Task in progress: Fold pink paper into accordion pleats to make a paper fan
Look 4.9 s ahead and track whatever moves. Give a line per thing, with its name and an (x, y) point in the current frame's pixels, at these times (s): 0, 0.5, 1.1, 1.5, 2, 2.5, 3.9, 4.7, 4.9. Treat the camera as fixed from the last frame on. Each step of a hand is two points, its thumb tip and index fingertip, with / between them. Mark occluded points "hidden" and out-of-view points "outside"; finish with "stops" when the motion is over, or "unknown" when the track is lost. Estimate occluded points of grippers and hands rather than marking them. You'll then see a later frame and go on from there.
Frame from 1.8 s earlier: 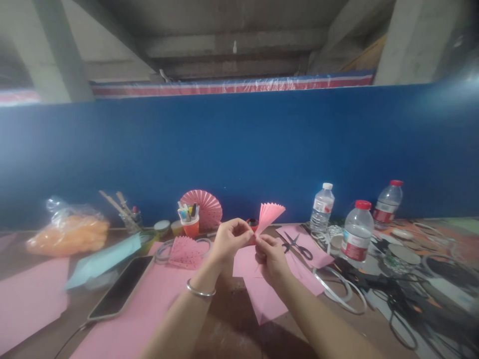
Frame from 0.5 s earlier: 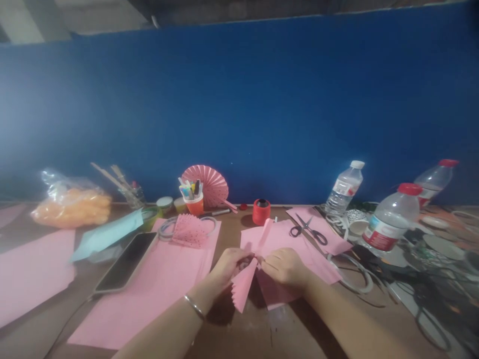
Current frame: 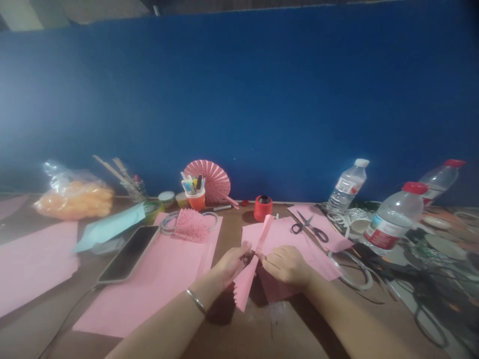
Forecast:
pleated pink paper: (252, 265) (253, 265) (254, 267) (256, 271) (261, 272) (259, 276) stops
thin piece of red thread: hidden hidden hidden hidden hidden (265, 257) (272, 250) (266, 242) hidden
left hand: (253, 243)/(258, 256) (257, 250)/(255, 260) (257, 257)/(258, 261) (255, 261)/(259, 267) (259, 262)/(262, 267) (259, 269)/(258, 273) (260, 270)/(259, 273) (258, 269)/(259, 272) (254, 267)/(258, 271)
right hand: (265, 261)/(261, 260) (265, 258)/(264, 260) (264, 260)/(267, 264) (262, 262)/(265, 266) (268, 265)/(271, 269) (270, 260)/(268, 263) (276, 252)/(282, 259) (272, 238)/(268, 242) (264, 248)/(264, 254)

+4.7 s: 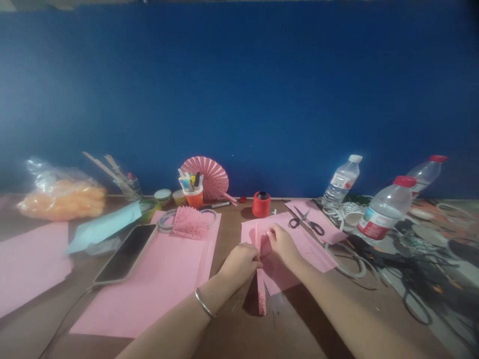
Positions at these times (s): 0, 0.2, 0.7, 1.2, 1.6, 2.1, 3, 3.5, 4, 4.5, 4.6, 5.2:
left hand: (258, 263)/(260, 267) (254, 262)/(258, 266) (256, 260)/(259, 263) (255, 259)/(259, 262) (255, 259)/(259, 263) (255, 260)/(258, 262) (256, 254)/(259, 256) (255, 254)/(258, 258) stops
right hand: (271, 233)/(267, 237) (264, 243)/(264, 248) (263, 255)/(263, 259) (260, 259)/(262, 263) (260, 258)/(263, 265) (261, 255)/(262, 261) (260, 249)/(261, 257) (261, 248)/(261, 254) stops

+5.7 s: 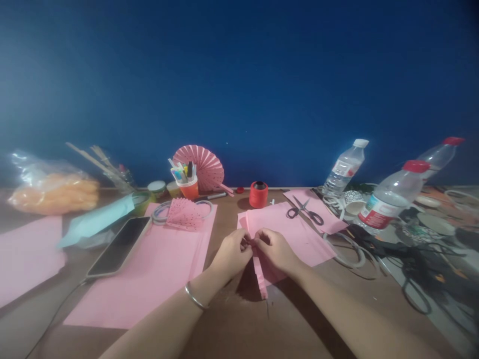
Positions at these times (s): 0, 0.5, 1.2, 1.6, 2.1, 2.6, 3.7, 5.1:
left hand: (245, 248)/(251, 245) (250, 242)/(254, 246) (250, 242)/(254, 245) (249, 241)/(253, 246) (248, 240)/(251, 247) (250, 241)/(253, 249) (250, 241)/(252, 246) (214, 234)/(217, 232)

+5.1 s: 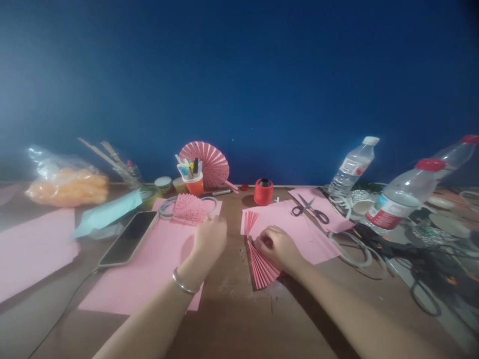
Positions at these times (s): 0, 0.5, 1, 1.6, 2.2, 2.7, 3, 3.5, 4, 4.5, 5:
left hand: (219, 229)/(221, 227) (244, 237)/(245, 236) (245, 239)/(241, 244) (243, 242)/(241, 246) (242, 245)/(241, 249) stops
right hand: (260, 240)/(264, 245) (260, 240)/(263, 244) (259, 241)/(263, 247) (259, 243)/(262, 249) (261, 246)/(261, 250) (260, 244)/(261, 248) (257, 238)/(260, 244) (257, 239)/(253, 243) (253, 250)/(252, 253) (255, 247)/(256, 256) (254, 246)/(255, 252)

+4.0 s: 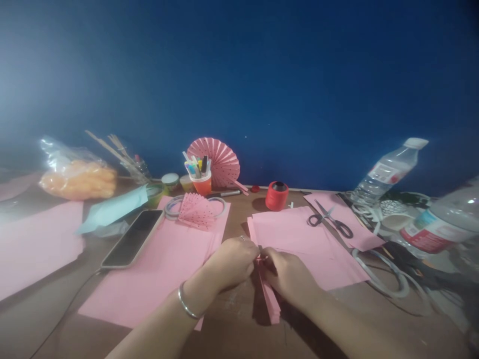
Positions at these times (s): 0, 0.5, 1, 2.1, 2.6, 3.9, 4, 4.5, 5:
right hand: (264, 264)/(263, 266) (266, 259)/(267, 269) stops

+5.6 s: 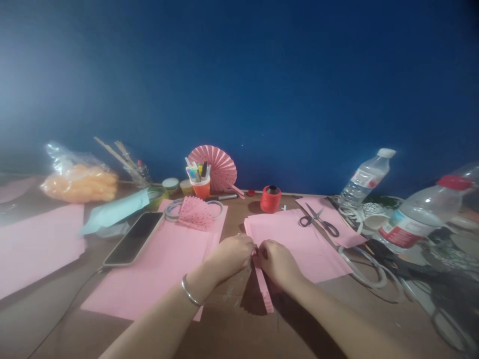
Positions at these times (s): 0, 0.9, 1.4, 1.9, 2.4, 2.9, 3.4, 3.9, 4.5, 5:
left hand: (248, 253)/(249, 255) (248, 250)/(249, 251) (247, 249)/(251, 250) (247, 249)/(251, 249) (248, 252)/(254, 248) (251, 245)/(254, 244) (241, 243)/(249, 247) (248, 246)/(252, 249) (250, 249)/(252, 252) (248, 252)/(251, 253)

